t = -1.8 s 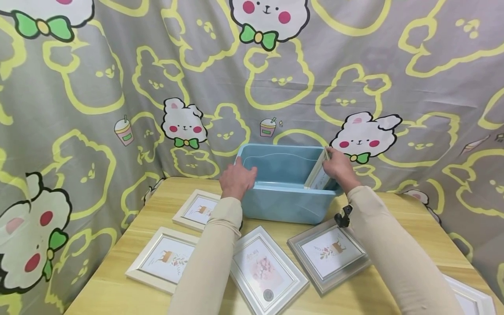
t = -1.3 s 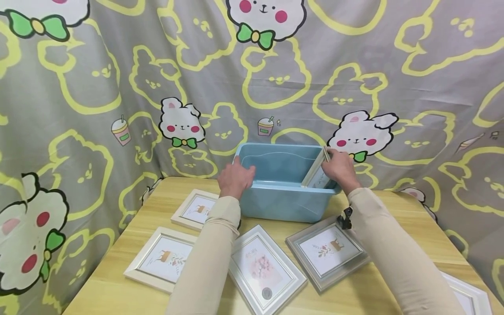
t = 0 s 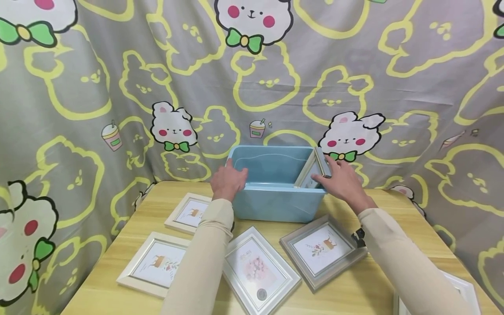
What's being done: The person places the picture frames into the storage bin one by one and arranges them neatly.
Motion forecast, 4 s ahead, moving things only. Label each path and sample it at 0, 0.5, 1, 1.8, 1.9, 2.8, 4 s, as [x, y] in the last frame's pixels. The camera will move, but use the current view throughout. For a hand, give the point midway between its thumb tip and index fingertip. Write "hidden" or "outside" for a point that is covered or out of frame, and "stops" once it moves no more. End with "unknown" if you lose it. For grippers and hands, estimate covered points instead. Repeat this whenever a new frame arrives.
right hand: [321, 164] [326, 170] [331, 173] [347, 188] [349, 192] [368, 214] [384, 235]

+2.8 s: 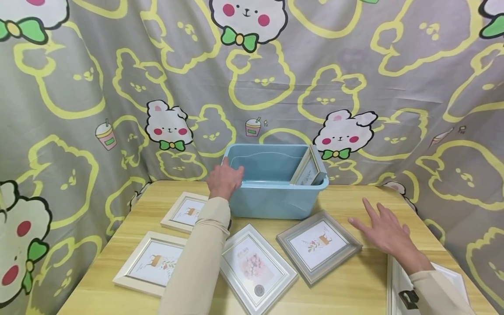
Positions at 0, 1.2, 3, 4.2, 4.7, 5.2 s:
white picture frame with deer print: [425, 291] [425, 291] hidden [416, 290] [414, 287] [413, 284]
right hand: [362, 209] [378, 230] unknown

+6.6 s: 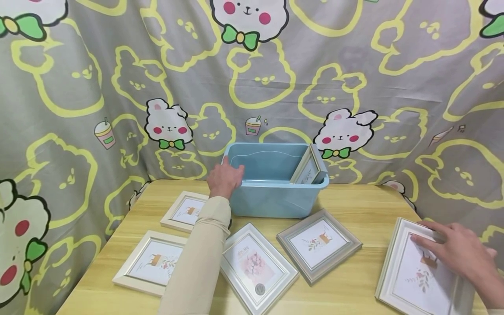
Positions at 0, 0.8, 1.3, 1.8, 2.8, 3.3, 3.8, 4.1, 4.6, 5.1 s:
white picture frame with deer print: [422, 273] [424, 267] [424, 263] [425, 262] [426, 262] [426, 263] [426, 264] [425, 263] [426, 258] [427, 257]
right hand: [424, 230] [426, 226] [428, 225] [432, 224] [443, 239] [444, 242] [434, 240] [440, 242] [438, 237] [432, 232]

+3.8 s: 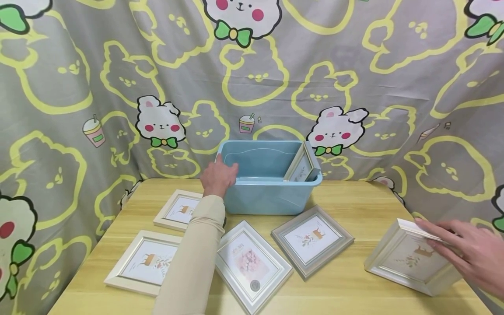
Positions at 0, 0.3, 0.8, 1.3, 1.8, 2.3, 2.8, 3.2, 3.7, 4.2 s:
white picture frame with deer print: [415, 256] [414, 255] [415, 251] [416, 250] [408, 240] [406, 236] [400, 231] [401, 230] [398, 219] [386, 207]
right hand: [423, 233] [428, 235] [427, 231] [421, 226] [422, 214] [420, 208] [411, 201] [411, 198] [408, 187] [400, 177]

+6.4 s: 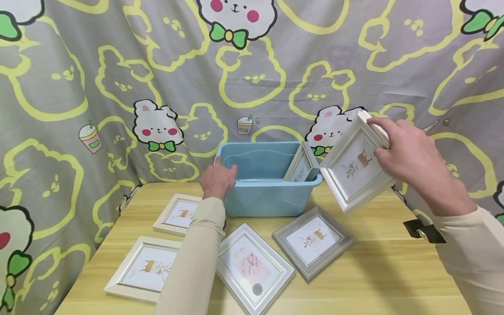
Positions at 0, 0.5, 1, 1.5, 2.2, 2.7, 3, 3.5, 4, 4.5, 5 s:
white picture frame with deer print: [358, 161] [359, 154] [354, 145] [349, 141] [337, 132] [327, 134] [323, 136] [321, 137] [320, 135] [319, 138] [318, 141]
right hand: [378, 132] [380, 122] [378, 113] [375, 107] [364, 99] [351, 102] [346, 104] [344, 107] [343, 106] [341, 111] [340, 117]

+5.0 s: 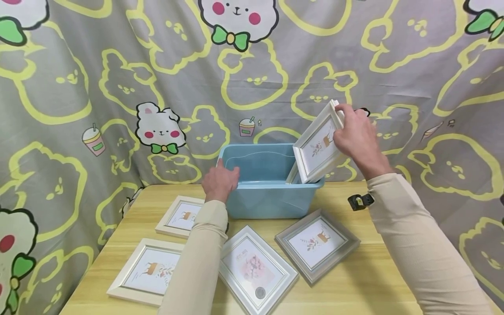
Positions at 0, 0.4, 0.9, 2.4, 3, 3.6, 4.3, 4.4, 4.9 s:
white picture frame with deer print: [320, 143] [318, 147] [315, 151] [304, 159] [299, 164] [297, 167] [294, 167] stops
right hand: [343, 118] [338, 122] [333, 126] [316, 136] [308, 143] [305, 148] [303, 149] [303, 150] [302, 154]

